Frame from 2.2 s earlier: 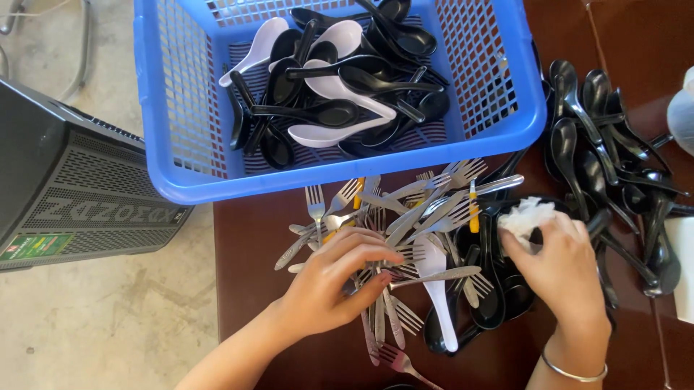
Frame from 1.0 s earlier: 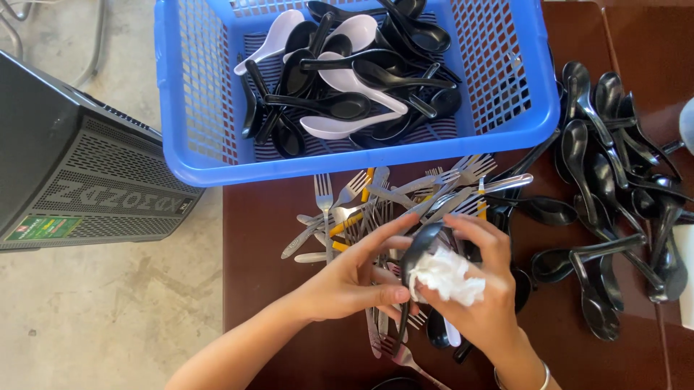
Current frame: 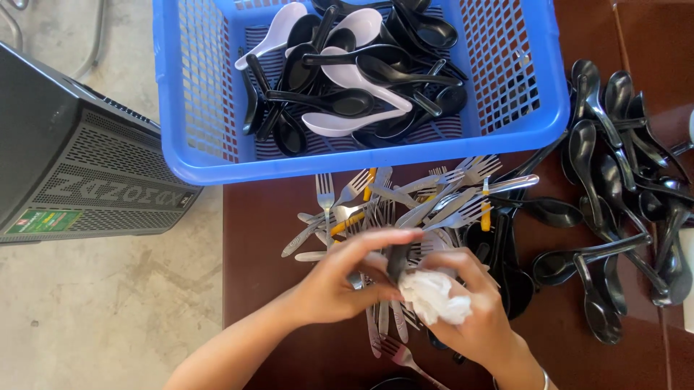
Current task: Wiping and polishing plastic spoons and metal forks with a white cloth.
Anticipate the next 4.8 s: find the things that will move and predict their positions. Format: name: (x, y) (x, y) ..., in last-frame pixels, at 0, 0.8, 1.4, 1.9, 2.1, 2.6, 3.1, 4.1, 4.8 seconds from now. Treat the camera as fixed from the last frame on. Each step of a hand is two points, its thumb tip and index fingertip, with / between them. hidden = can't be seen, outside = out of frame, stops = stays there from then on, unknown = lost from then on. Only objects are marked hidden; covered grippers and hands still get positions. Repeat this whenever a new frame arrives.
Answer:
white cloth: (434, 296) (424, 305) (458, 314) (444, 285) (447, 286) (444, 298) (435, 265) (440, 290) (446, 287)
black plastic soup spoon: (398, 263) (396, 258) (418, 293) (377, 249) (375, 240) (410, 264) (390, 248) (405, 261) (411, 277)
left hand: (398, 296)/(412, 233) (388, 293)/(408, 220) (403, 323)/(432, 265) (389, 284)/(371, 211) (376, 267)/(351, 181) (403, 305)/(416, 226) (392, 275)/(393, 220) (401, 297)/(415, 231) (399, 307)/(428, 246)
right hand: (416, 305)/(420, 274) (406, 312)/(419, 286) (422, 290)/(446, 268) (425, 292)/(436, 272) (428, 290)/(437, 271) (420, 308)/(437, 269) (426, 284)/(430, 263) (424, 299)/(435, 270) (430, 294)/(441, 268)

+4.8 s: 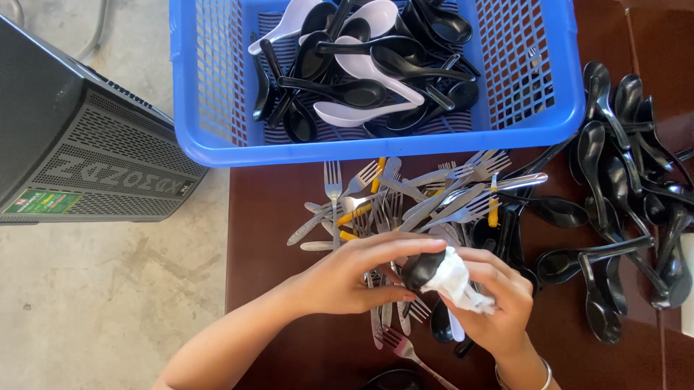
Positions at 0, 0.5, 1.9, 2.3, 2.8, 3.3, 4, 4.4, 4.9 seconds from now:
white cloth: (455, 282) (442, 289) (431, 308) (465, 299) (437, 286) (431, 286) (445, 343) (453, 288) (408, 304)
black plastic soup spoon: (422, 271) (422, 264) (416, 266) (422, 285) (409, 256) (365, 223) (429, 298) (420, 295) (397, 263)
left hand: (409, 300)/(443, 239) (405, 299)/(438, 234) (403, 300)/(429, 231) (409, 319)/(444, 250) (407, 298)/(423, 224) (360, 244)/(340, 170) (405, 329)/(440, 266) (409, 332)/(432, 268) (393, 292)/(418, 239)
right hand: (439, 288)/(451, 263) (431, 295)/(444, 259) (422, 305)/(424, 271) (434, 299)/(465, 271) (427, 292)/(433, 267) (446, 301)/(433, 268) (410, 313)/(441, 300) (435, 279)/(459, 270) (422, 288)/(414, 278)

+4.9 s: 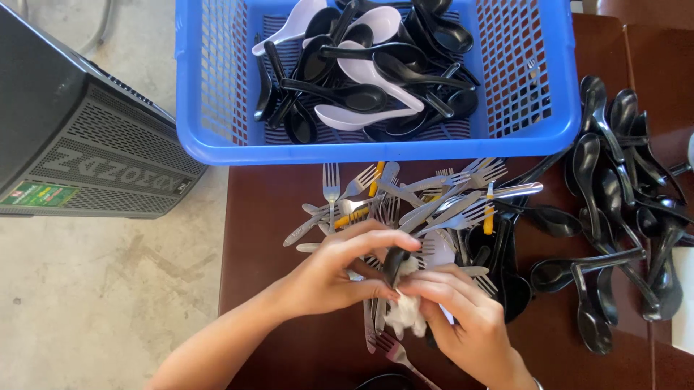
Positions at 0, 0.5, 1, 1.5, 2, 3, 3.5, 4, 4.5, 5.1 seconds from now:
white cloth: (406, 307) (419, 305) (429, 298) (412, 302) (425, 290) (484, 276) (480, 267) (458, 268) (406, 283) hidden
black plastic soup spoon: (395, 265) (393, 253) (411, 282) (366, 234) (420, 245) (435, 293) (439, 269) (426, 262) (406, 251) (430, 255)
left hand: (390, 295)/(416, 242) (395, 288)/(405, 213) (402, 313)/(436, 253) (378, 268)/(357, 219) (397, 274)/(408, 260) (415, 315)/(438, 282) (412, 293)/(432, 275) (396, 282)/(437, 247) (368, 243)/(421, 228) (400, 291)/(424, 246)
right hand: (420, 291)/(412, 281) (422, 298)/(418, 289) (419, 282)/(443, 267) (423, 308)/(431, 257) (434, 290)/(454, 250) (484, 278)/(472, 237) (476, 274)/(481, 240) (455, 259)/(464, 250) (401, 290)/(406, 262) (376, 312)/(390, 300)

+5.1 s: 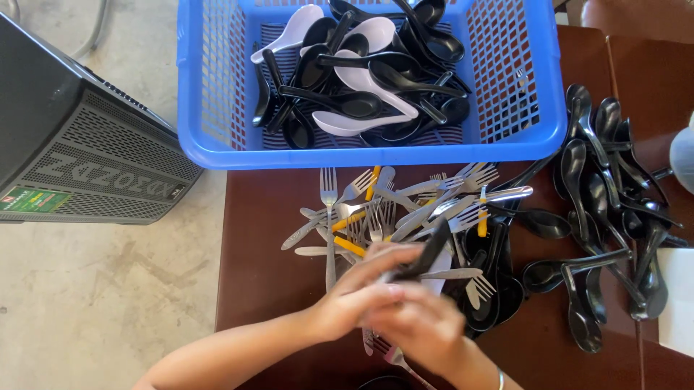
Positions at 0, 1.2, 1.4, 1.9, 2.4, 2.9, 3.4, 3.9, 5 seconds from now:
white cloth: hidden (528, 227) (554, 232) (498, 244) (440, 256) (457, 275) (410, 270) (416, 278) (417, 301)
black plastic soup spoon: (423, 259) (257, 108) stops
black plastic soup spoon: (532, 220) (581, 211) (588, 210) (382, 297) (391, 286) (409, 300) (400, 245) (358, 226) (409, 288)
left hand: (395, 293)/(417, 250) (377, 244)/(396, 221) (386, 261)/(408, 235) (378, 239)/(416, 253) (386, 257)/(408, 238) (403, 297)/(421, 257) (394, 267)/(410, 228) (333, 218)/(348, 179) (403, 317)/(428, 268)
right hand: (371, 314)/(385, 302) (532, 223)/(531, 196) (563, 221)/(565, 213) (394, 313)/(383, 313) (449, 280)/(466, 270) (428, 279)/(463, 258) (406, 276)/(410, 257) (417, 292)/(422, 273) (411, 293)/(425, 291)

